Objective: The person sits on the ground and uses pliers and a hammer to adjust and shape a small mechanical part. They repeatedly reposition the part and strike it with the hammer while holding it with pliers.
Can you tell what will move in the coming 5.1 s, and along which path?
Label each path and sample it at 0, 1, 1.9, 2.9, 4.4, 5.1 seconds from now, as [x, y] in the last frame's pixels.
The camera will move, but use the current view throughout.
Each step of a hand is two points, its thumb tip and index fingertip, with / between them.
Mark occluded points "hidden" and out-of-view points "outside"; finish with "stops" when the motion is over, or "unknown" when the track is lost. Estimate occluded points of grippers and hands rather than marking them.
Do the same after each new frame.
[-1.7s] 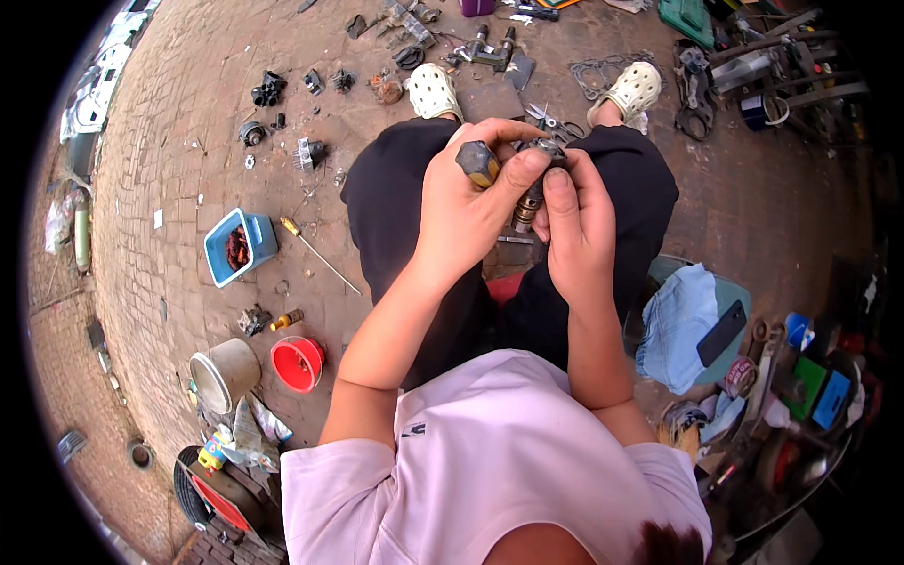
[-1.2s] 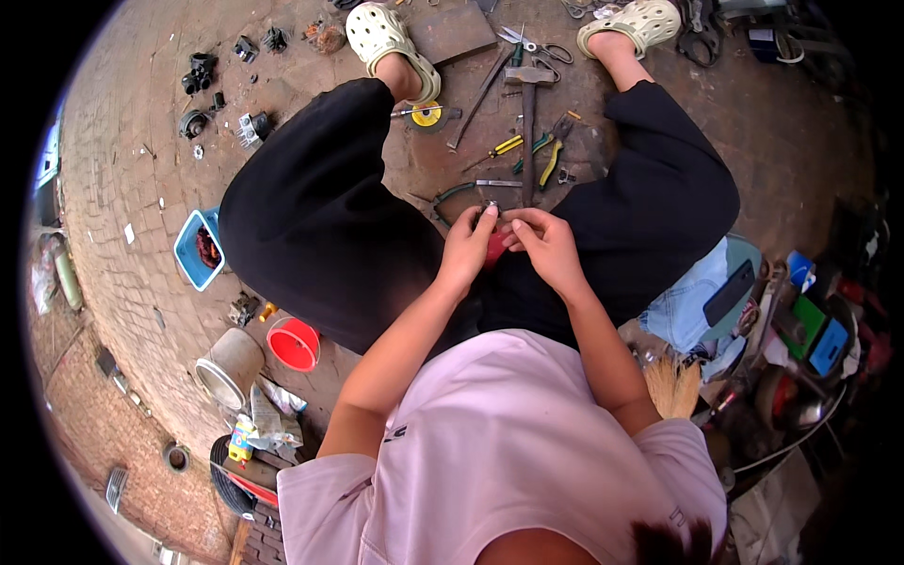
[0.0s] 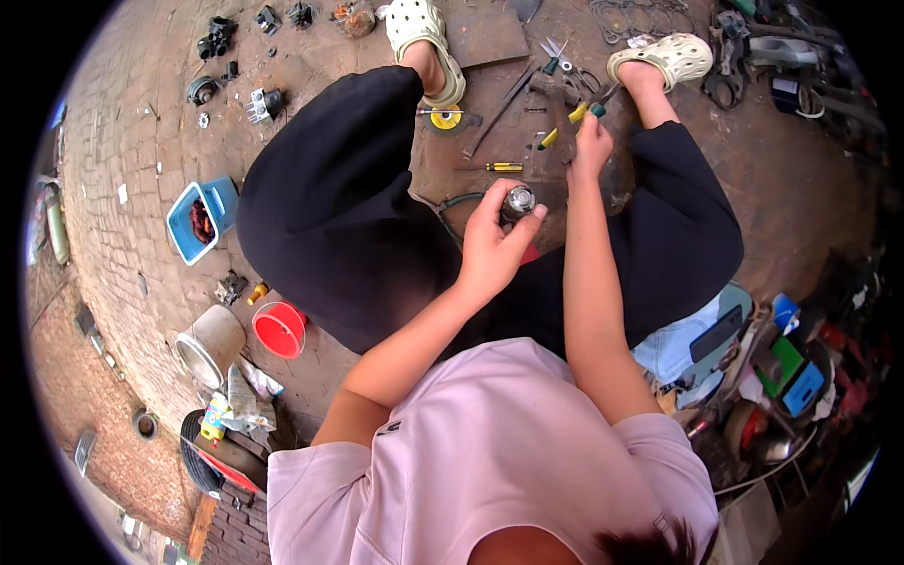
small cylindrical metal part: [517, 203] [500, 266] [523, 262] [520, 250] [513, 269] [512, 227]
yellow and green combination pliers: [582, 113] [575, 355] [560, 351] [561, 311] [573, 325] [567, 299]
left hand: [538, 211]/[527, 204] [493, 277]/[497, 257] [485, 258]/[498, 244] [475, 259]/[480, 245] [475, 264]/[484, 252] [504, 228]/[490, 213]
right hand: [578, 118]/[572, 124] [560, 383]/[550, 369] [548, 377]/[544, 368] [551, 340]/[568, 342] [560, 373]/[580, 354] [557, 330]/[565, 298]

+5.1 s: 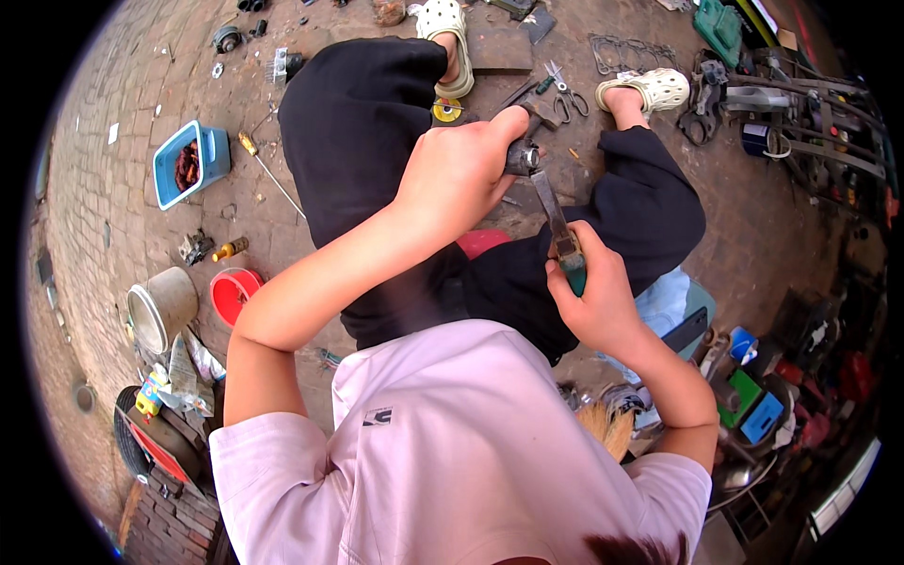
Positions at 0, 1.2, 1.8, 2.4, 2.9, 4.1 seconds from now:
small cylindrical metal part: [521, 158] [524, 156] [525, 154] [528, 190] [525, 146] [519, 143]
yellow and green combination pliers: [561, 237] [564, 236] [557, 236] [565, 258] [574, 234] [549, 213]
left hand: [511, 164]/[508, 136] [535, 162]/[516, 138] [497, 143]/[509, 123] [545, 205]/[520, 182] [534, 151]/[505, 129] [489, 149]/[493, 132]
right hand: [549, 269]/[558, 239] [548, 265]/[559, 231] [542, 277]/[548, 240] [559, 284]/[569, 239] [555, 270]/[560, 234] [535, 246]/[557, 222]

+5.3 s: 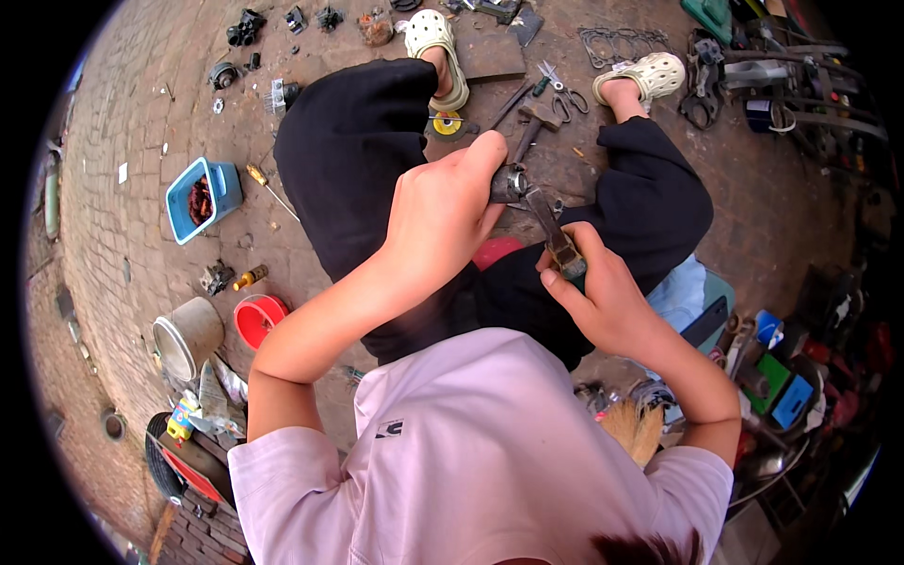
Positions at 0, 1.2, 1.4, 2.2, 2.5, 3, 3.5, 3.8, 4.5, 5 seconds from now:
small cylindrical metal part: [508, 184] [522, 198] [523, 179] [537, 217] [535, 197] [531, 176] [532, 198] [533, 205] [527, 181] [528, 179]
yellow and green combination pliers: [558, 243] [575, 248] [571, 233] [586, 263] [585, 251] [571, 239] [580, 248] [580, 248] [575, 242] [571, 237]
left hand: [494, 196]/[490, 164] [533, 221]/[524, 194] [528, 203]/[511, 171] [534, 241]/[545, 211] [550, 220]/[542, 186] [498, 186]/[502, 158] [524, 215]/[528, 188] [539, 229]/[542, 208] [510, 196]/[510, 158] [500, 189]/[505, 159]
right hand: [547, 275]/[561, 241] [569, 274]/[586, 236] [564, 263]/[581, 223] [577, 283]/[590, 242] [574, 273]/[584, 232] [562, 268]/[580, 237] [570, 267]/[587, 231] [572, 262]/[588, 226] [562, 278]/[567, 235] [561, 272]/[568, 233]

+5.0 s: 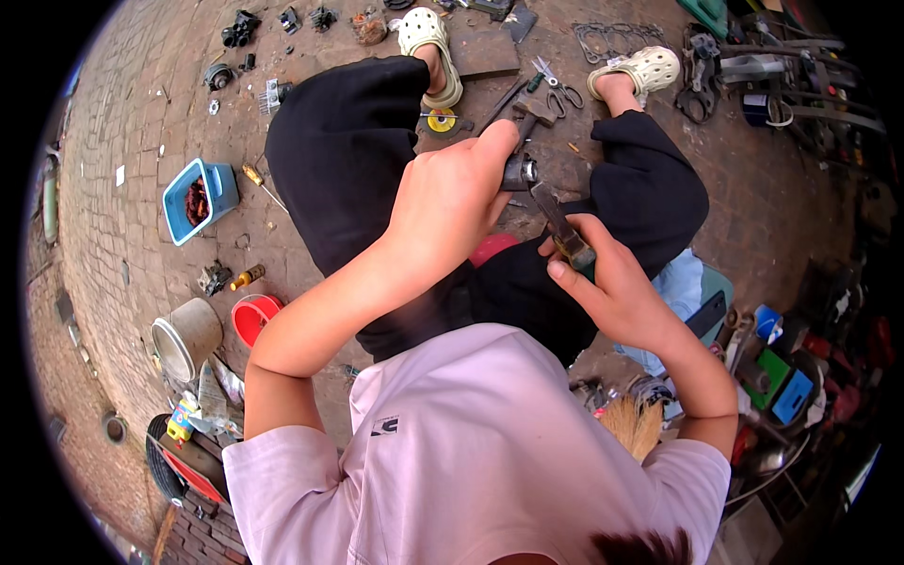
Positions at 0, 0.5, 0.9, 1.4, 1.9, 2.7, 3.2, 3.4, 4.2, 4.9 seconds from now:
small cylindrical metal part: [518, 172] [513, 195] [506, 189] [508, 163] [522, 151] [469, 29] hidden hidden hidden [458, 66]
yellow and green combination pliers: [564, 230] [556, 245] [555, 240] [562, 223] [562, 223] [489, 142] [506, 136] stops
left hand: [490, 183]/[495, 153] [484, 197]/[490, 178] [515, 206]/[500, 190] [502, 176]/[503, 142] [536, 159]/[507, 138] [456, 36]/[462, 26] [464, 61]/[462, 61] [459, 65]/[458, 62] [439, 73]/[441, 61] [446, 71]/[449, 58]
right hand: [554, 266]/[560, 227] [548, 272]/[558, 242] [549, 265]/[557, 232] [545, 251]/[561, 210] [545, 252]/[562, 213] [471, 173]/[480, 161] [455, 131]/[460, 130] [479, 123]/[486, 126] [522, 114]/[531, 118] [463, 194]/[463, 192]

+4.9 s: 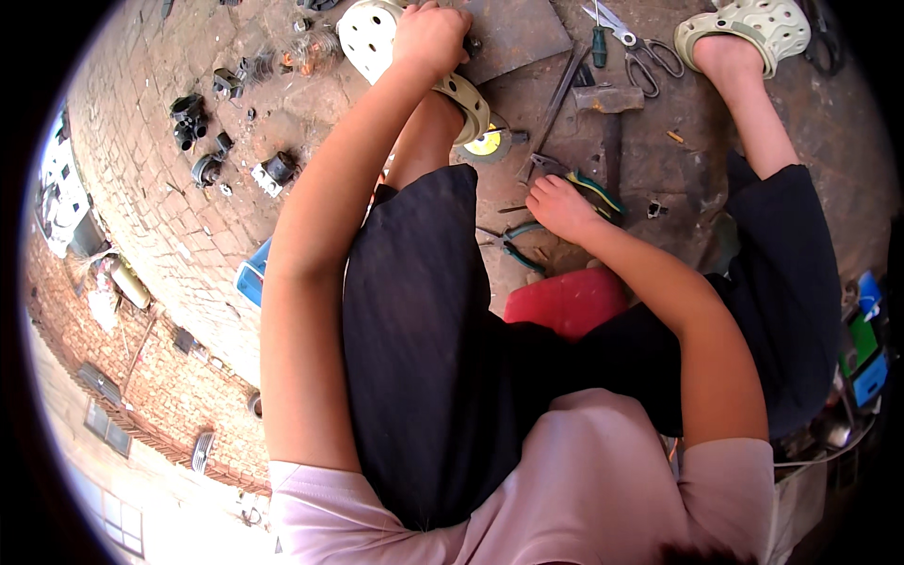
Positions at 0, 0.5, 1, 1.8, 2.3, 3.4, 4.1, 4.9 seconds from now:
small cylindrical metal part: [468, 42] [467, 38] [457, 35] [460, 35] [464, 37] [450, 28] [455, 28] [450, 33]
short yellow and black screwdriver: [544, 206] [502, 78] [503, 71] [504, 65] [509, 53] [502, 39] [500, 38] [492, 42]
left hand: [455, 58]/[449, 37] [457, 46]/[449, 26] [454, 47]/[447, 25] [458, 47]/[446, 28] [457, 47]/[450, 29] [455, 45]/[436, 24] stops
right hand: [538, 209]/[538, 204] [494, 86]/[490, 86] [505, 80]/[506, 70] [511, 73]/[505, 65] [511, 61]/[507, 55] [505, 42]/[499, 42] [511, 47]/[504, 43] [502, 52]/[498, 52]

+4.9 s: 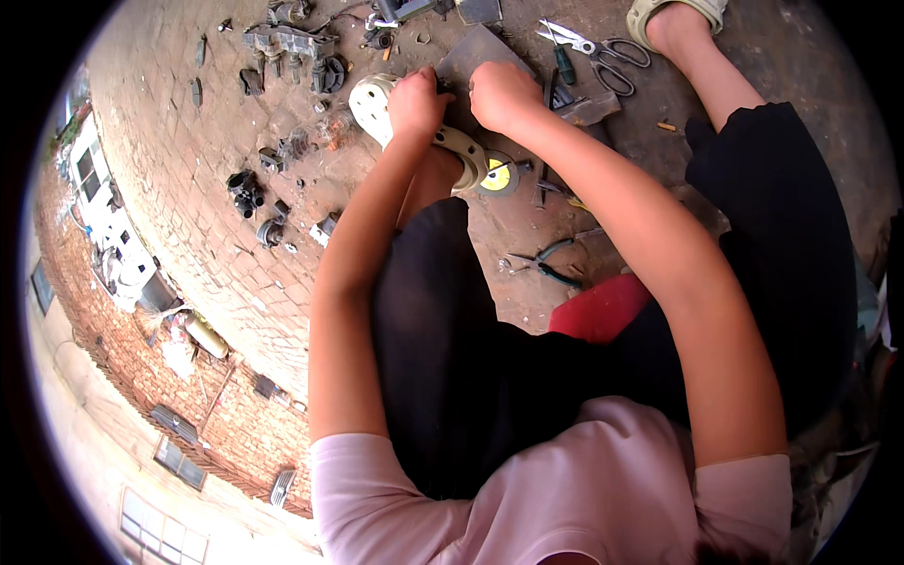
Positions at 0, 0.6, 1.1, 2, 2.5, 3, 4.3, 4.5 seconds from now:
short yellow and black screwdriver: [470, 89] [510, 119] [509, 118] [502, 101] [492, 96] [512, 93] [450, 87] [443, 84]
hammer with dark handle: [593, 116] [593, 116] [596, 134] [483, 139] [475, 177] [486, 153] [589, 108] [593, 105]
left hand: [450, 96]/[430, 83] [529, 122]/[520, 109] [538, 114]/[515, 107] [524, 87]/[500, 97] [508, 82]/[489, 94] [533, 81]/[508, 88] [439, 104]/[432, 85] [438, 95]/[425, 81]
right hand: [480, 96]/[480, 96] [603, 101]/[621, 100] [603, 161]/[622, 159] [608, 137]/[578, 172] [575, 173]/[567, 193] [611, 146]/[590, 176] [610, 129]/[603, 167] [611, 127]/[604, 166]

